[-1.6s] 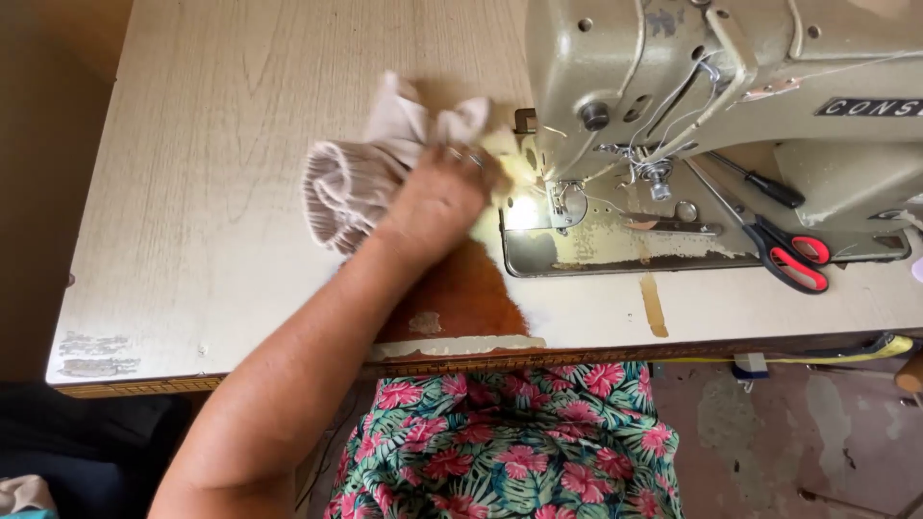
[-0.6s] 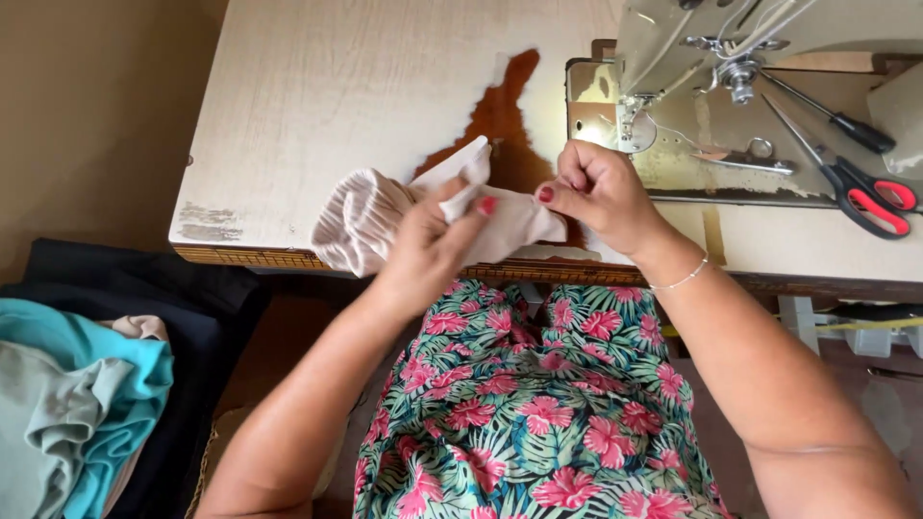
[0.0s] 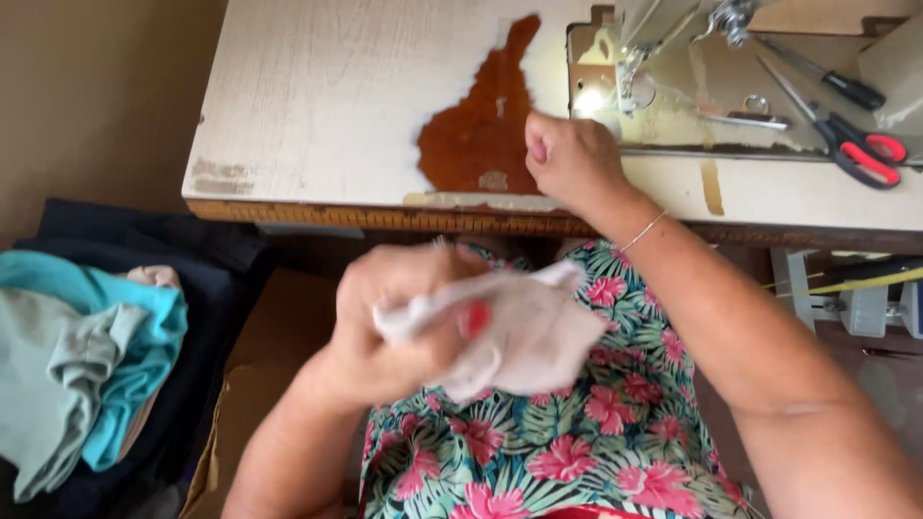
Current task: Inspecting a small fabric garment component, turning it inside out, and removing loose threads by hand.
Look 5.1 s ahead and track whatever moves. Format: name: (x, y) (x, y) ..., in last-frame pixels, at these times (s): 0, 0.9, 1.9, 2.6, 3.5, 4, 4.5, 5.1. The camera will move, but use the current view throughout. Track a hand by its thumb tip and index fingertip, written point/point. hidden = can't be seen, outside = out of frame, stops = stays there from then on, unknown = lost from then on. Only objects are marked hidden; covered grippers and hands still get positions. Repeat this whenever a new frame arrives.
pale pink fabric garment: (516, 332) (562, 330) (566, 308) (566, 312) (563, 311) (576, 314) (564, 330) (563, 337)
left hand: (481, 302)/(460, 327) (501, 316)/(497, 286) (563, 346)/(563, 361) (569, 376)/(554, 373) (557, 338)/(559, 331) (552, 334)/(538, 341) (550, 311)/(528, 328) (556, 309)/(530, 330)
right hand: (526, 156)/(547, 160) (652, 328)/(648, 320) (635, 345)/(628, 335) (608, 343)/(609, 337) (639, 295)/(620, 266) (635, 293)/(624, 307) (626, 316)/(616, 308) (602, 315)/(604, 306)

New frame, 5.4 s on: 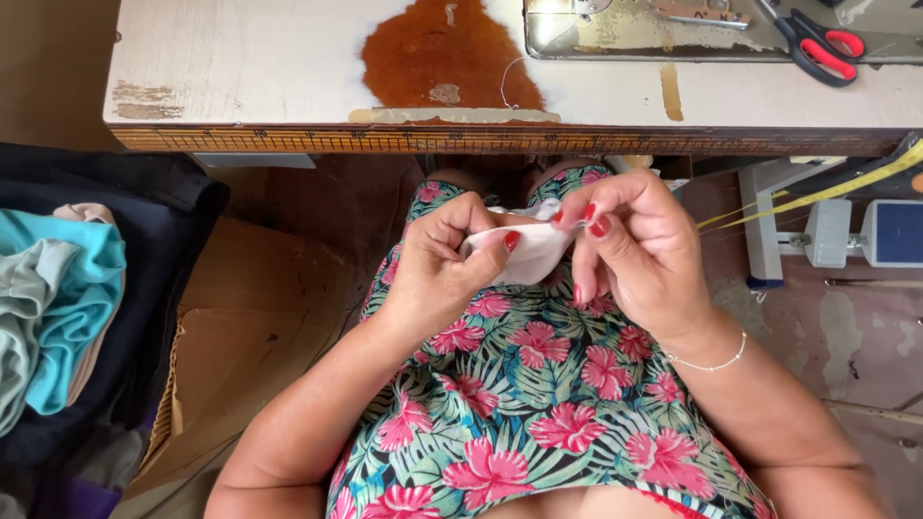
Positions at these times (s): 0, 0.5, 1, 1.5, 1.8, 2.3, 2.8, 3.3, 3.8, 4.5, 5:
pale pink fabric garment: (528, 248) (531, 246) (512, 261) (508, 243) (542, 254) (559, 248) (524, 242) (540, 236) (541, 242) (550, 258) (553, 262)
left hand: (510, 236)/(487, 254) (496, 242)/(513, 228) (495, 232)/(519, 191) (418, 193)/(392, 171) (468, 227)/(499, 179) (518, 248)/(514, 261) (541, 290)/(531, 282) (557, 315)/(541, 303) (573, 289)/(587, 302) (508, 254)/(495, 246) (534, 262)/(548, 262)
right hand: (597, 221)/(597, 223) (569, 215)/(564, 217) (541, 184)/(494, 184) (603, 234)/(607, 241) (609, 255)/(609, 261) (602, 250)/(585, 223) (565, 256)/(573, 252) (597, 279)/(590, 223) (594, 281)/(609, 280) (598, 244)/(603, 257) (574, 233)/(571, 223)

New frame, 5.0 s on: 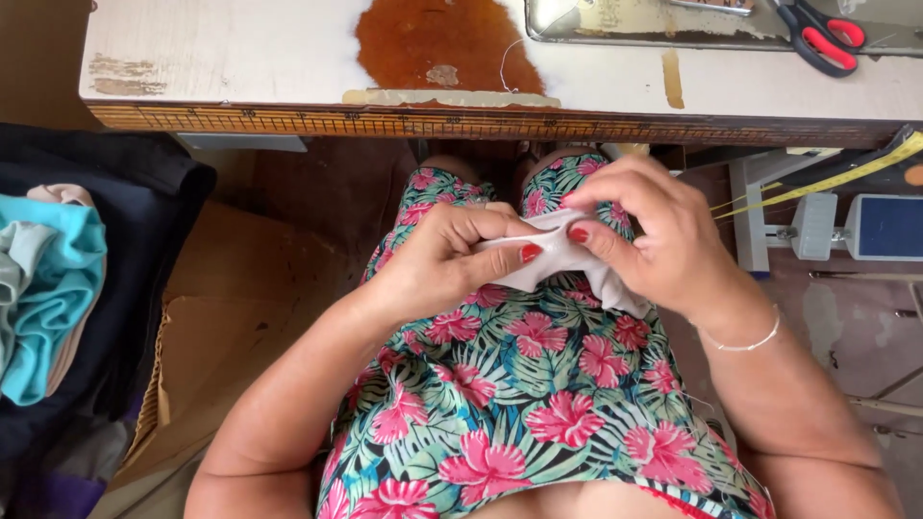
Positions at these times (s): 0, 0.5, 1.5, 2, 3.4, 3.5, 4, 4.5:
pale pink fabric garment: (555, 252) (563, 245) (539, 256) (538, 240) (511, 227) (504, 218) (497, 215) (534, 256)
left hand: (536, 252)/(550, 252) (532, 252)/(552, 255) (488, 252)/(495, 273) (503, 226)/(491, 236) (516, 273)/(505, 285) (519, 271)/(507, 286) (532, 255)/(513, 276) (527, 241)/(483, 270)
right hand: (577, 223)/(573, 213) (621, 219)/(609, 214) (576, 207)/(531, 215) (580, 227)/(581, 228) (613, 225)/(604, 231) (583, 245)/(565, 244) (593, 242)/(578, 244) (559, 230)/(517, 205)

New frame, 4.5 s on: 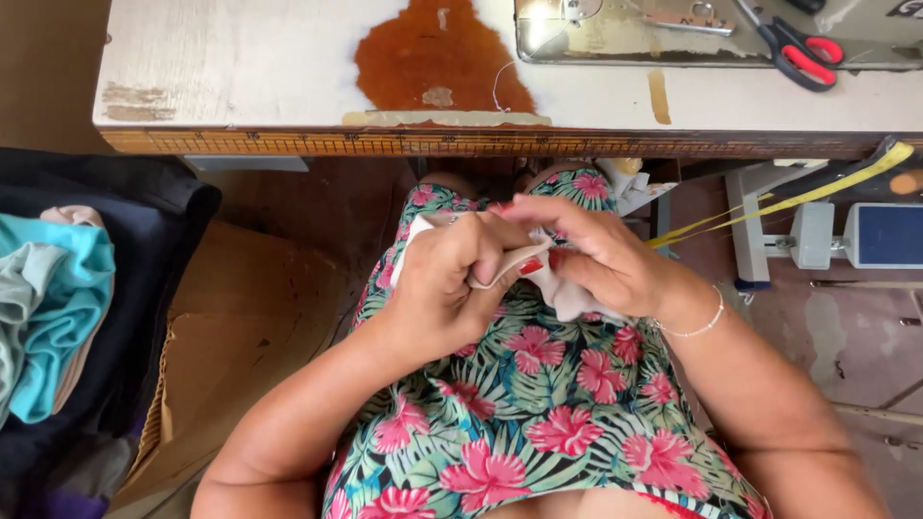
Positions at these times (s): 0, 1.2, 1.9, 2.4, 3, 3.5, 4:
pale pink fabric garment: (534, 271) (535, 263) (555, 279) (545, 281) (530, 283) (541, 294) (536, 284)
left hand: (526, 257)/(484, 284) (533, 239)/(555, 255) (510, 221)/(532, 242) (525, 235)/(542, 252) (527, 270)/(529, 280) (502, 233)/(508, 247) (484, 215)/(487, 222)
right hand: (558, 246)/(517, 222) (567, 245)/(558, 240) (609, 226)/(598, 223) (556, 247)/(568, 245) (568, 262)/(578, 282) (593, 234)/(528, 221) (567, 241)/(578, 246)

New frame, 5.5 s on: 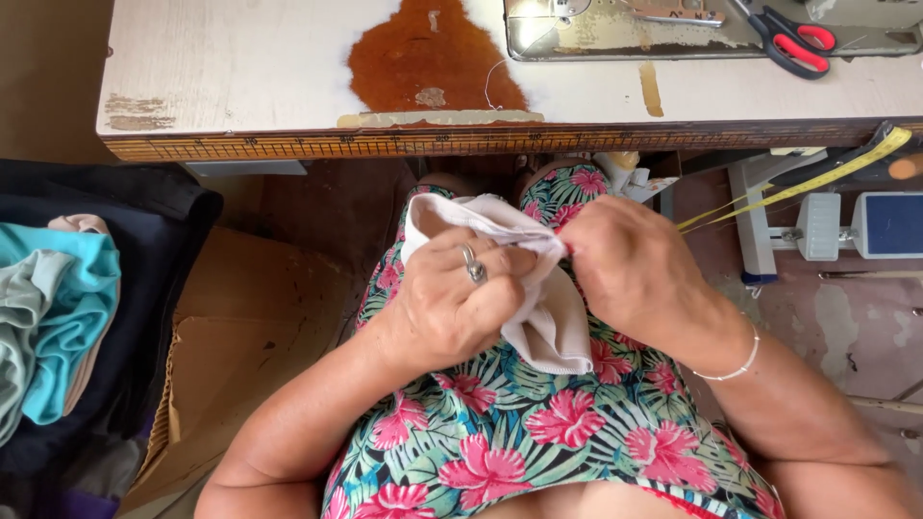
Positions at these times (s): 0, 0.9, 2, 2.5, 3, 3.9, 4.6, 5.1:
pale pink fabric garment: (531, 283) (485, 256) (519, 265) (515, 277) (500, 279) (516, 201) (518, 218) (537, 243)
left hand: (531, 280)/(517, 285) (539, 149)/(565, 122) (553, 238)/(549, 230) (543, 230)/(541, 228) (525, 224)/(522, 233) (515, 247)/(516, 250) (523, 263)/(517, 267) (504, 268)/(556, 265)
right hand: (569, 242)/(573, 241) (575, 195)/(548, 179) (576, 217)/(562, 209) (594, 230)/(583, 235) (591, 180)/(551, 162) (573, 218)/(589, 227) (645, 203)/(630, 204) (583, 246)/(579, 264)

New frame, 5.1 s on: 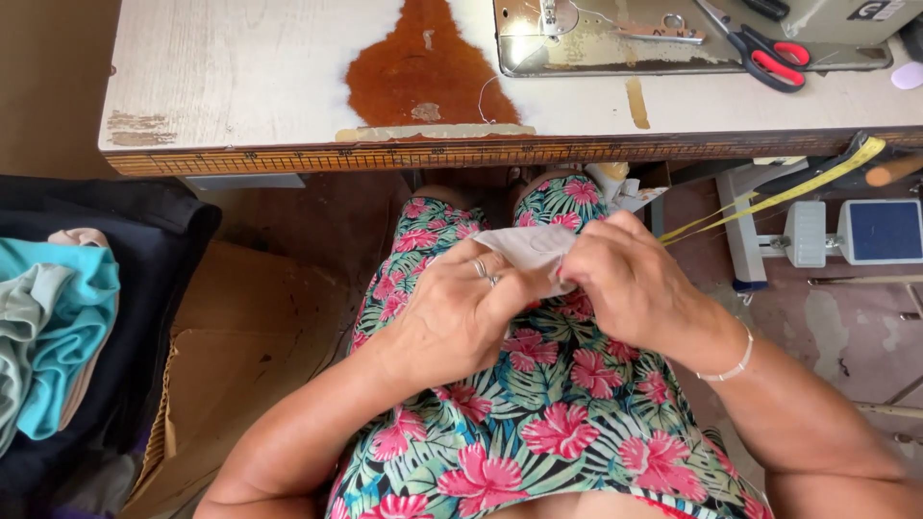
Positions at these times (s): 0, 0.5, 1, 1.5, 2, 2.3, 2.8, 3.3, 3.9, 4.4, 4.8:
pale pink fabric garment: (531, 254) (533, 257) (500, 259) (435, 182) (437, 192) (450, 224) (508, 271) (504, 272) (489, 283) (490, 282) (498, 280)
left hand: (499, 278)/(549, 274) (499, 252)/(507, 230) (503, 218)/(541, 206) (526, 225)/(574, 200) (540, 221)/(551, 227) (535, 265)/(537, 268) (512, 239)/(529, 214) (501, 234)/(513, 216) (508, 234)/(520, 217) (514, 242)/(522, 216) (508, 263)/(524, 222)
right hand: (576, 256)/(572, 274) (564, 244)/(546, 193) (562, 244)/(580, 202) (567, 237)/(586, 204) (611, 247)/(611, 251) (583, 227)/(586, 229) (557, 238)/(521, 231) (571, 246)/(549, 252) (556, 239)/(526, 244) (553, 254)/(547, 255) (587, 250)/(589, 260)

